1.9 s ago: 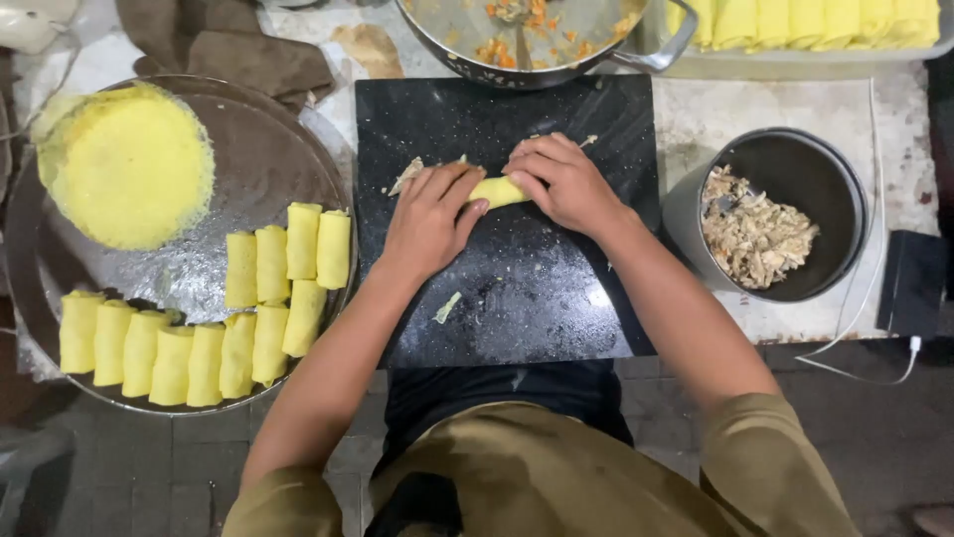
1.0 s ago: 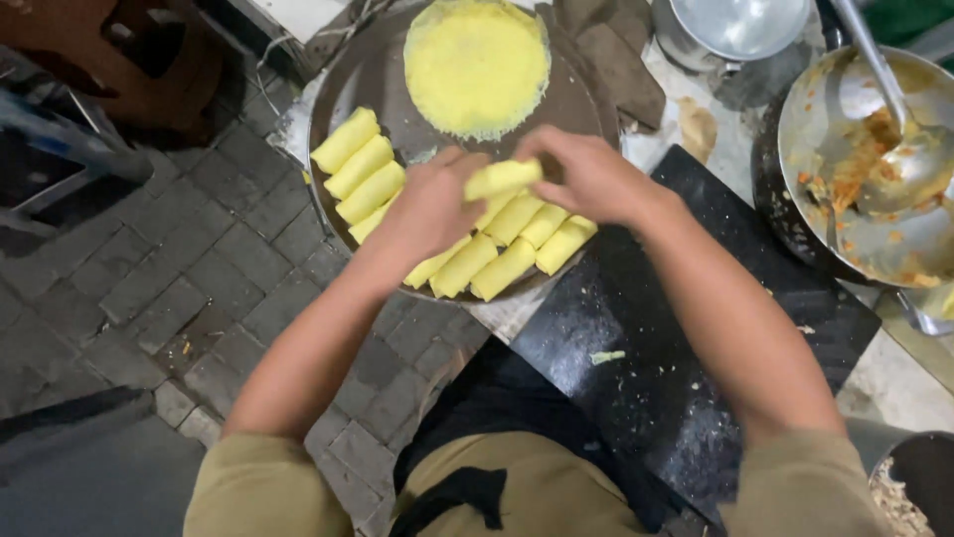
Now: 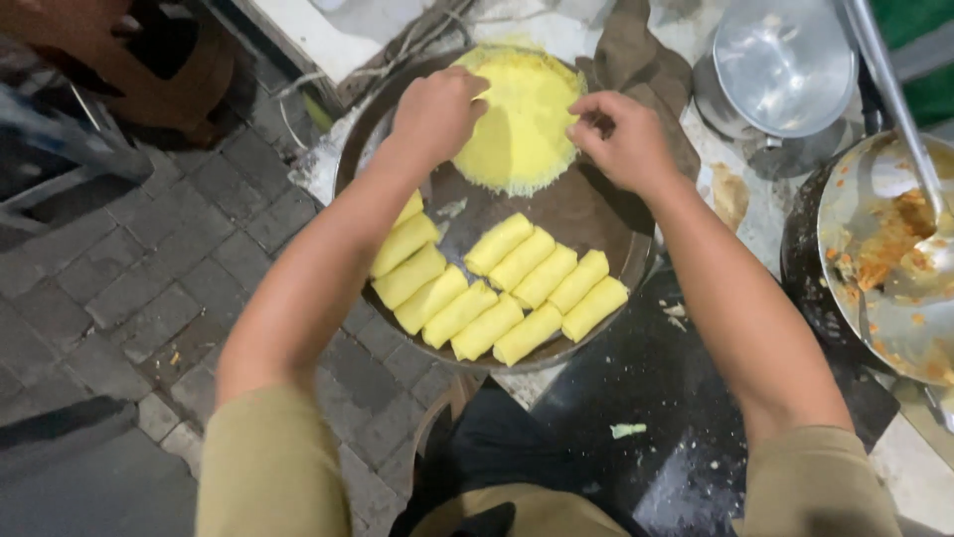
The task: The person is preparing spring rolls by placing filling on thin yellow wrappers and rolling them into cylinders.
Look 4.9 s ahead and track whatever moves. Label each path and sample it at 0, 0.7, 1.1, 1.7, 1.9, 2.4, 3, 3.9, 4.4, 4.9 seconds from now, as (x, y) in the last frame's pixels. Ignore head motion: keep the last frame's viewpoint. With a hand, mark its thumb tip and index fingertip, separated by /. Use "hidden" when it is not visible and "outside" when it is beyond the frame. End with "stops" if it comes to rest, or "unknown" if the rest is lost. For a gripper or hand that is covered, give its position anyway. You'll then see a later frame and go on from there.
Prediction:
thin yellow spring roll wrapper: (514, 121) (512, 126) (507, 136) (667, 294) (743, 428) (707, 433) stops
long metal ladle: (917, 161) (917, 161) (917, 161) (917, 161) (905, 160) (878, 159) (846, 157) (803, 147) (801, 154) hidden
portion of orange vegetable filling: hidden hidden hidden hidden hidden hidden hidden hidden (942, 325) (825, 485)
left hand: (481, 101)/(477, 101) (516, 69)/(510, 76) (483, 96)/(483, 90) (648, 269)/(672, 263) (741, 401)/(767, 400) (725, 386)/(735, 362) (857, 171)/(904, 151) (875, 136)/(884, 129) (876, 150)/(897, 128) unknown
right hand: (571, 129)/(571, 113) (526, 74)/(531, 53) (535, 109)/(530, 115) (773, 295)/(766, 278) (872, 464)/(859, 438) (812, 425)/(812, 409) (870, 275)/(868, 252) (920, 305)/(884, 275) (953, 336)/(933, 317) (867, 487)/(824, 468)

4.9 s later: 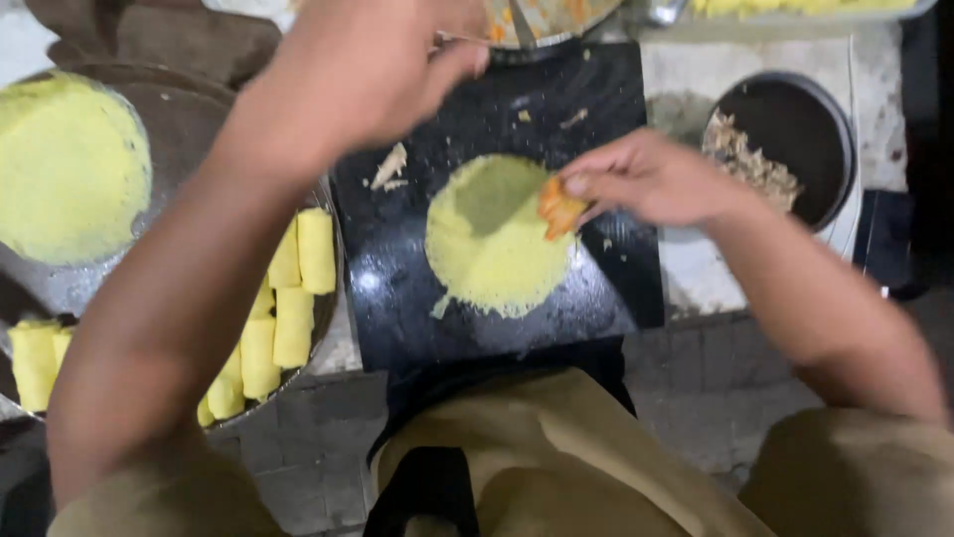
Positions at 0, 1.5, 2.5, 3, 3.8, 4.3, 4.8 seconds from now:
portion of orange vegetable filling: (559, 206) (516, 270) (504, 274) stops
clump of shredded chicken: hidden hidden hidden hidden hidden (726, 148) (793, 137)
right hand: (569, 183)/(543, 196) (534, 281)/(530, 272) (566, 246)/(568, 248) (680, 106)/(668, 128) (728, 159)/(704, 132) (731, 168)/(718, 149) (781, 143)/(787, 122)

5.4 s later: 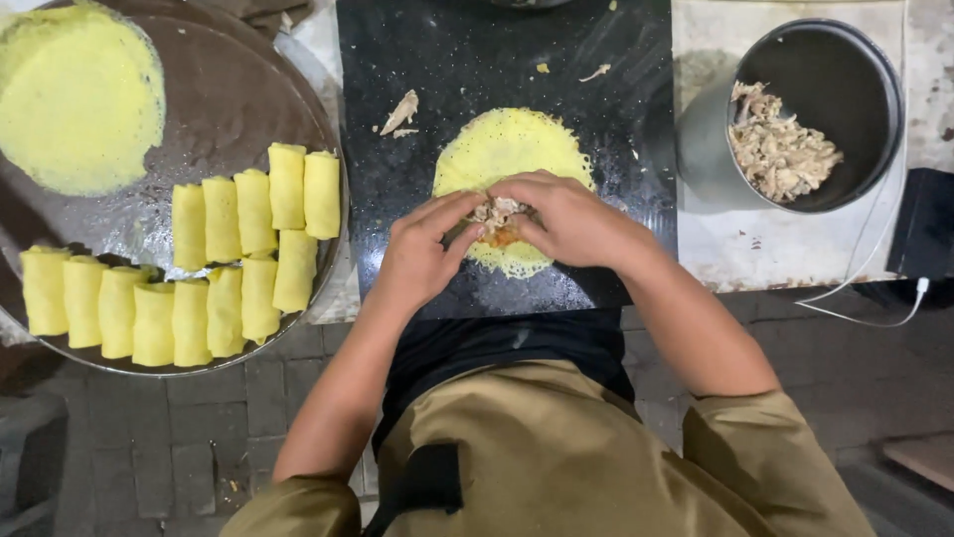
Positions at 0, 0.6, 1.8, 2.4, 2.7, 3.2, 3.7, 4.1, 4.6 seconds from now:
clump of shredded chicken: (496, 213) (510, 211) (512, 207) (529, 210) (522, 199) (532, 209) (525, 214) (507, 212) (505, 214)
left hand: (482, 225)/(483, 195) (478, 211)/(484, 202) (489, 201)/(495, 190) (489, 216)/(497, 203) (511, 211)/(517, 189) (492, 216)/(501, 202) (492, 218)/(502, 206) (485, 217)/(492, 197) (465, 225)/(477, 212)
right hand: (516, 220)/(486, 193) (540, 234)/(523, 191) (525, 212)/(518, 196) (537, 217)/(536, 195) (532, 206)/(528, 190) (572, 190)/(549, 182) (562, 203)/(536, 193) (537, 218)/(525, 213) (544, 215)/(534, 213)

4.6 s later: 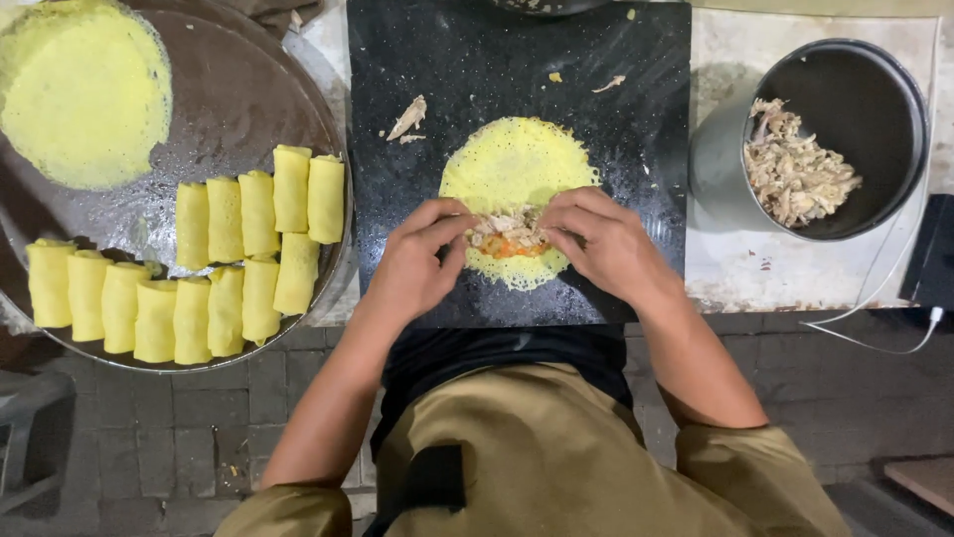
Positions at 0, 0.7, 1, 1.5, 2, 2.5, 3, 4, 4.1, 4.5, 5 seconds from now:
small chicken scrap: hidden hidden hidden hidden hidden (562, 231) (603, 193) (889, 121) hidden hidden hidden
left hand: (467, 237)/(481, 225) (478, 232)/(494, 221) (486, 235)/(496, 231) (486, 241)/(501, 238) (517, 247)/(516, 218) (502, 244)/(509, 231) (478, 272)/(485, 263) (500, 269)/(497, 287) (501, 260)/(497, 285) (505, 263)/(500, 268) (506, 266)/(500, 264)
right hand: (548, 231)/(538, 228) (550, 226)/(527, 217) (561, 223)/(545, 210) (541, 232)/(527, 226) (539, 249)/(534, 224) (554, 237)/(544, 222) (610, 197)/(589, 180) (947, 137)/(938, 132) (841, 180)/(841, 142) (546, 282)/(557, 260) (523, 259)/(532, 256)

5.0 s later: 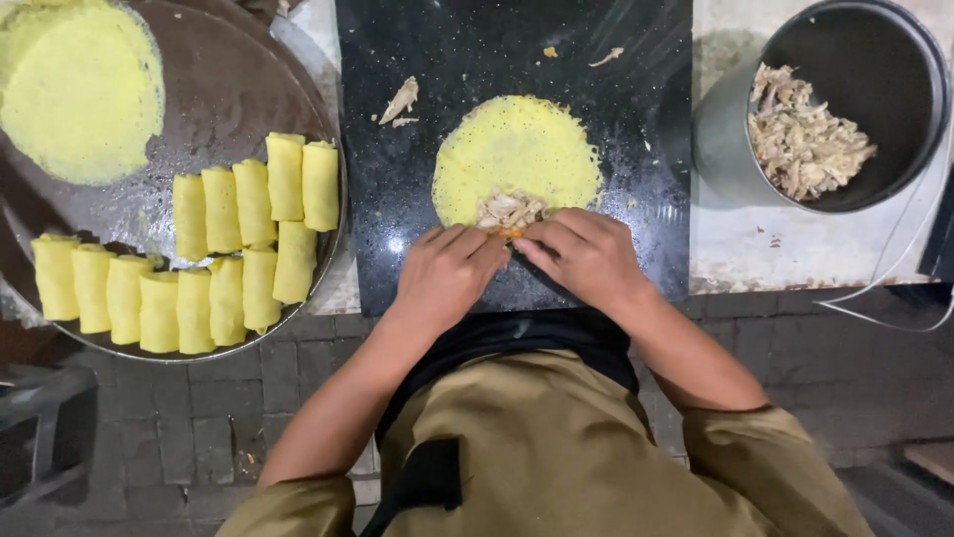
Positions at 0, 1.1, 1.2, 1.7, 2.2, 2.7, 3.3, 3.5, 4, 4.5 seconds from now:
thin yellow spring roll wrapper: (516, 176) (515, 154) (518, 156) (516, 162) (518, 158) stops
left hand: (504, 248)/(499, 246) (508, 165)/(511, 161) (509, 169)/(513, 163) (511, 204)/(515, 188) (506, 182)/(504, 172) (505, 197)/(493, 142) (506, 215)/(505, 177) (509, 210)/(499, 177) (449, 208)/(445, 198) (493, 201)/(498, 190)
right hand: (523, 239)/(532, 236) (535, 162)/(526, 146) (533, 175)/(518, 155) (525, 201)/(514, 176) (554, 151)/(548, 137) (517, 204)/(506, 163) (519, 212)/(508, 176) (519, 214)/(513, 171) (581, 206)/(587, 198) (552, 202)/(538, 195)

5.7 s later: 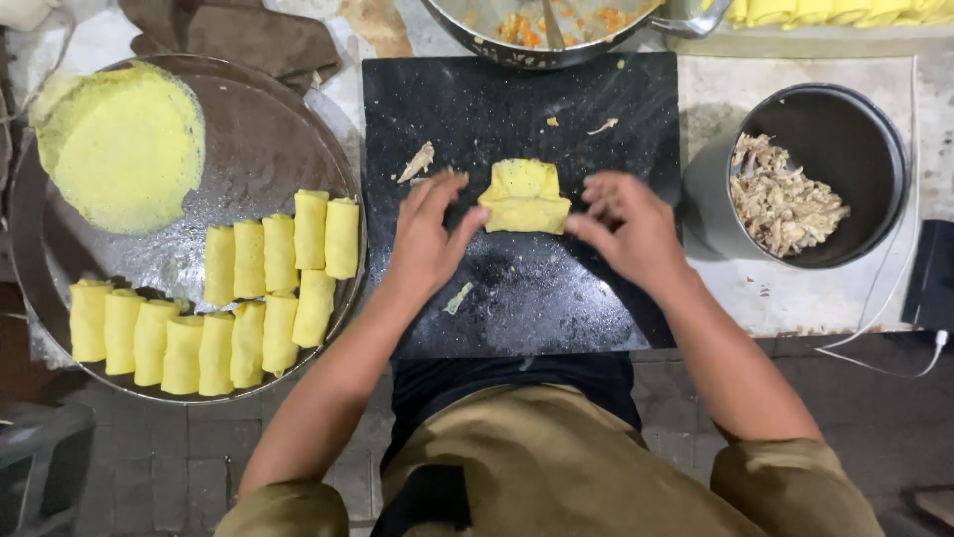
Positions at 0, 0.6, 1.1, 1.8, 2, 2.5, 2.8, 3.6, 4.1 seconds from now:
thin yellow spring roll wrapper: (525, 200) (526, 199) (519, 184) (521, 157) (524, 160) (519, 242) (293, 260) (169, 274) (180, 273)
left hand: (493, 214)/(472, 175) (509, 215)/(513, 196) (523, 209)/(520, 182) (511, 129)/(506, 112) (526, 178)/(522, 144) (504, 264)/(501, 247) (310, 294)/(293, 265) (160, 253)/(146, 291) (174, 255)/(154, 270)
right hand: (569, 221)/(585, 181) (543, 216)/(546, 200) (521, 222)/(518, 191) (544, 129)/(534, 119) (525, 182)/(526, 142) (522, 253)/(529, 195) (508, 296)/(487, 238) (496, 294)/(486, 280) (497, 295)/(486, 285)

